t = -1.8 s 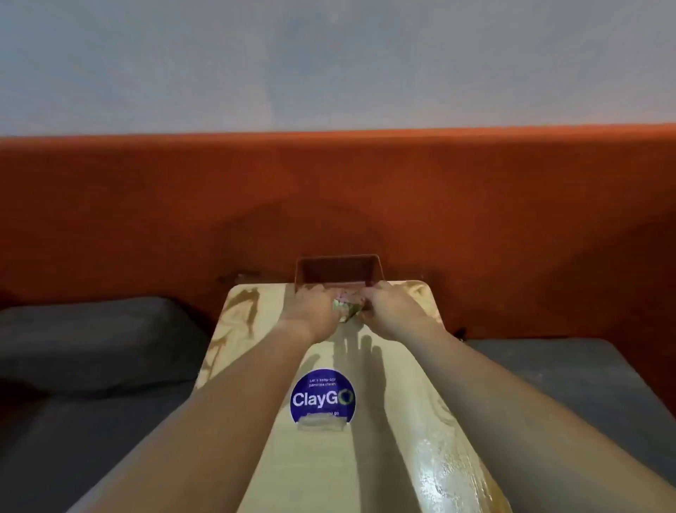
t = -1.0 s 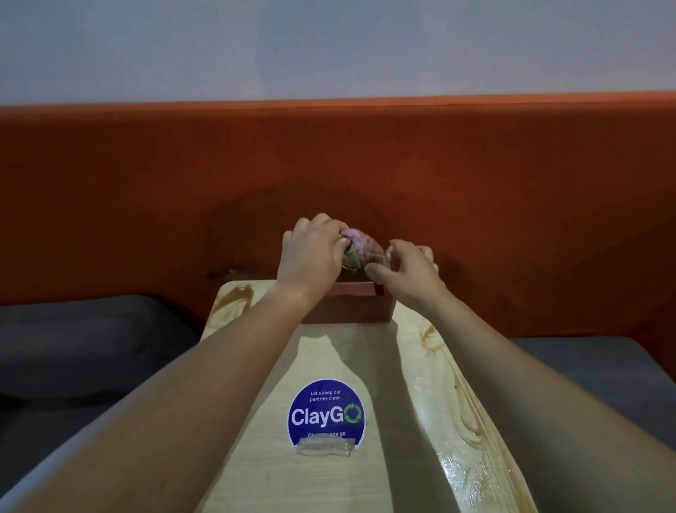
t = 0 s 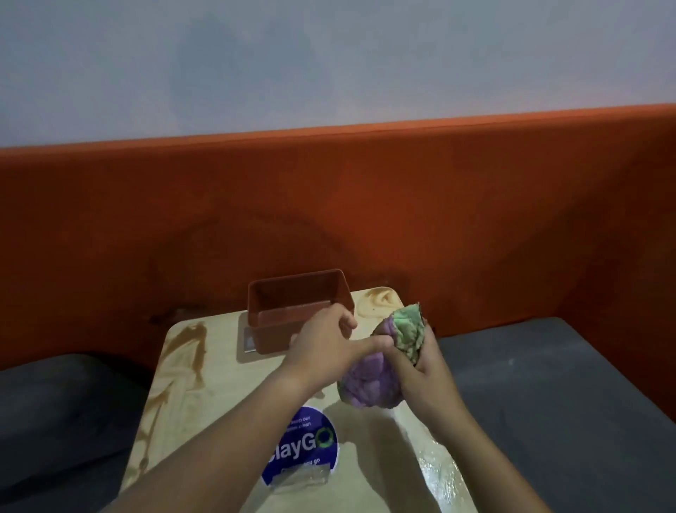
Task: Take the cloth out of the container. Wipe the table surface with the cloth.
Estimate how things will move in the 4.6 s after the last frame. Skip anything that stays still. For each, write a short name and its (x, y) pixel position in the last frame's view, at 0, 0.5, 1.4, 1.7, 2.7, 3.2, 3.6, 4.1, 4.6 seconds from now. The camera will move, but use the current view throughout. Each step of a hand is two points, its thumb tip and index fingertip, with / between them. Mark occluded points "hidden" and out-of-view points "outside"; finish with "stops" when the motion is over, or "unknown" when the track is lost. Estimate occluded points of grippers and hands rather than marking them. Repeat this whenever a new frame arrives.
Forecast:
purple and green cloth: (380, 365) (387, 274) (373, 294) (381, 288) (367, 298) (381, 294) (393, 293) (396, 302) (389, 307)
left hand: (392, 337)/(358, 331) (328, 370)/(319, 363) (326, 370)/(320, 369) (326, 370)/(320, 370) (329, 368)/(320, 365) (330, 368)/(320, 365) (330, 370)/(320, 368) (331, 370)/(319, 365) (328, 378)/(318, 369)
right hand: (387, 341)/(392, 317) (400, 286)/(384, 267) (383, 303)/(372, 288) (394, 292)/(384, 281) (371, 302)/(365, 290) (380, 299)/(377, 287) (408, 298)/(389, 289) (412, 310)/(391, 299) (392, 318)/(386, 298)

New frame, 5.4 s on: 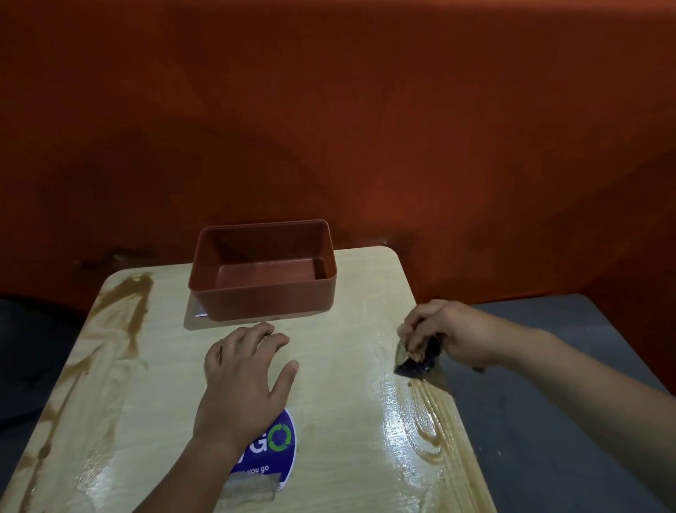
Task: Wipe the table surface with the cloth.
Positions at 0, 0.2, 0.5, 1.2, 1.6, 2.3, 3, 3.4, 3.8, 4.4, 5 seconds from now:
purple and green cloth: (419, 356) (397, 303) (423, 369) (415, 330) (434, 351) (411, 303) (382, 280) (385, 281) (382, 353) (402, 395) (432, 346)
right hand: (442, 339)/(409, 346) (412, 311)/(393, 290) (450, 356)/(411, 354) (433, 339)/(406, 315) (458, 349)/(422, 340) (432, 311)/(403, 293) (410, 281)/(384, 266) (385, 297)/(383, 268) (383, 351)/(388, 340) (395, 390)/(395, 380) (422, 351)/(435, 334)

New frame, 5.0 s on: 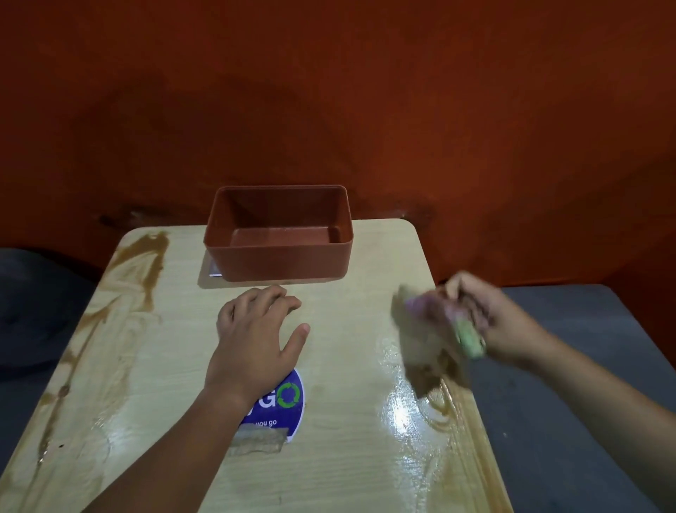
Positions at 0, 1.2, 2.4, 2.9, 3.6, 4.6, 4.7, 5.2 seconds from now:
purple and green cloth: (448, 318) (406, 332) (375, 315) (401, 283) (394, 278) (421, 321) (407, 333) (451, 357)
left hand: (302, 323)/(295, 306) (301, 325)/(295, 309) (302, 324)/(295, 308) (303, 325)/(294, 308) (303, 324)/(295, 307) (303, 324)/(294, 307) (303, 324)/(295, 307) (325, 368)/(315, 344)
right hand: (436, 323)/(452, 307) (399, 331)/(413, 321) (376, 307)/(389, 273) (383, 301)/(409, 277) (396, 292)/(389, 265) (423, 344)/(420, 329) (410, 353)/(401, 323) (454, 378)/(451, 368)

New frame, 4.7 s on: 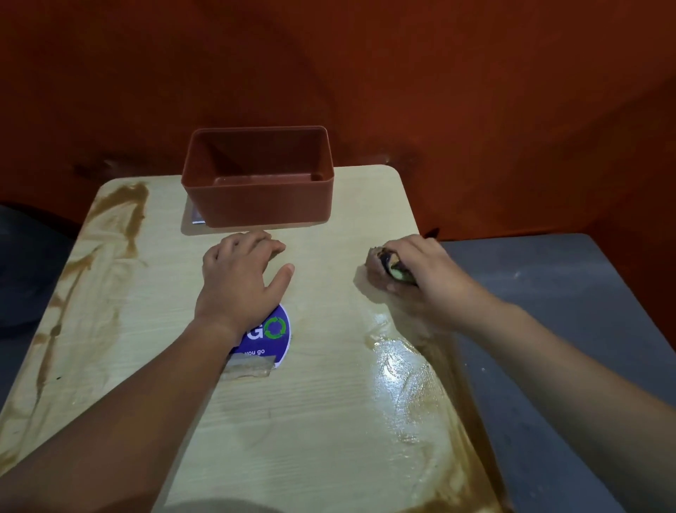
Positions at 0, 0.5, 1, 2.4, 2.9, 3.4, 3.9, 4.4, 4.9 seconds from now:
purple and green cloth: (388, 268) (429, 285) (402, 271) (431, 399) (429, 414) (455, 436) (464, 453) (436, 392) (478, 461)
left hand: (287, 264)/(279, 250) (309, 302)/(300, 282) (306, 301)/(300, 283) (303, 301)/(300, 281) (299, 328)/(296, 311) (313, 360)/(315, 328) stops
right hand: (391, 286)/(383, 259) (431, 305)/(428, 293) (404, 289)/(403, 276) (441, 420)/(423, 396) (428, 434)/(414, 402) (465, 456)/(442, 420) (465, 471)/(456, 448) (436, 412)/(427, 398) (469, 477)/(457, 435)

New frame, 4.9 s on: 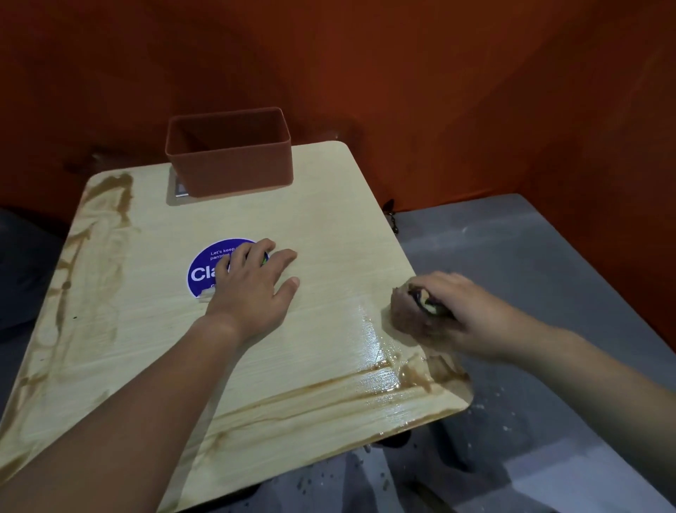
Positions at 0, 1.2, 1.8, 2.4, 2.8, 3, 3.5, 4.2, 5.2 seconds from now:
purple and green cloth: (419, 309) (430, 381) (353, 394) (323, 402) (409, 305) (310, 403) (310, 407) (302, 376) (258, 401)
left hand: (292, 276)/(292, 256) (292, 276)/(291, 258) (292, 275)/(291, 256) (292, 276)/(292, 258) (292, 276)/(291, 257) (292, 277)/(293, 257) (290, 278)/(293, 256) (265, 292)/(270, 265) (233, 298)/(238, 263)
right hand: (415, 323)/(402, 294) (439, 419)/(437, 384) (367, 426)/(349, 391) (344, 432)/(314, 385) (423, 322)/(410, 305) (335, 428)/(305, 378) (318, 437)/(314, 390) (311, 394)/(298, 364) (274, 432)/(258, 391)

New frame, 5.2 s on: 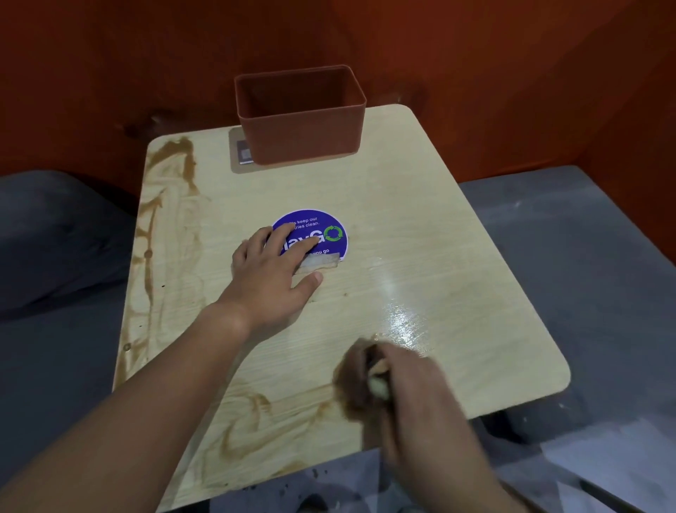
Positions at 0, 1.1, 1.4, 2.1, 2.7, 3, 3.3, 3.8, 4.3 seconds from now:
purple and green cloth: (365, 376) (411, 373) (429, 365) (523, 335) (448, 350) (490, 340) (306, 416) (351, 394) (362, 355)
left hand: (316, 271)/(314, 236) (307, 271)/(314, 238) (308, 271)/(316, 239) (308, 269)/(317, 237) (311, 270)/(316, 238) (310, 271)/(318, 239) (286, 275)/(293, 244) (139, 294)/(136, 271) (147, 293)/(143, 279)
right hand: (387, 406)/(363, 365) (423, 403)/(414, 356) (434, 388)/(437, 339) (528, 350)/(534, 314) (459, 373)/(455, 321) (499, 365)/(492, 330) (316, 442)/(316, 383) (358, 431)/(357, 388) (367, 387)/(375, 343)

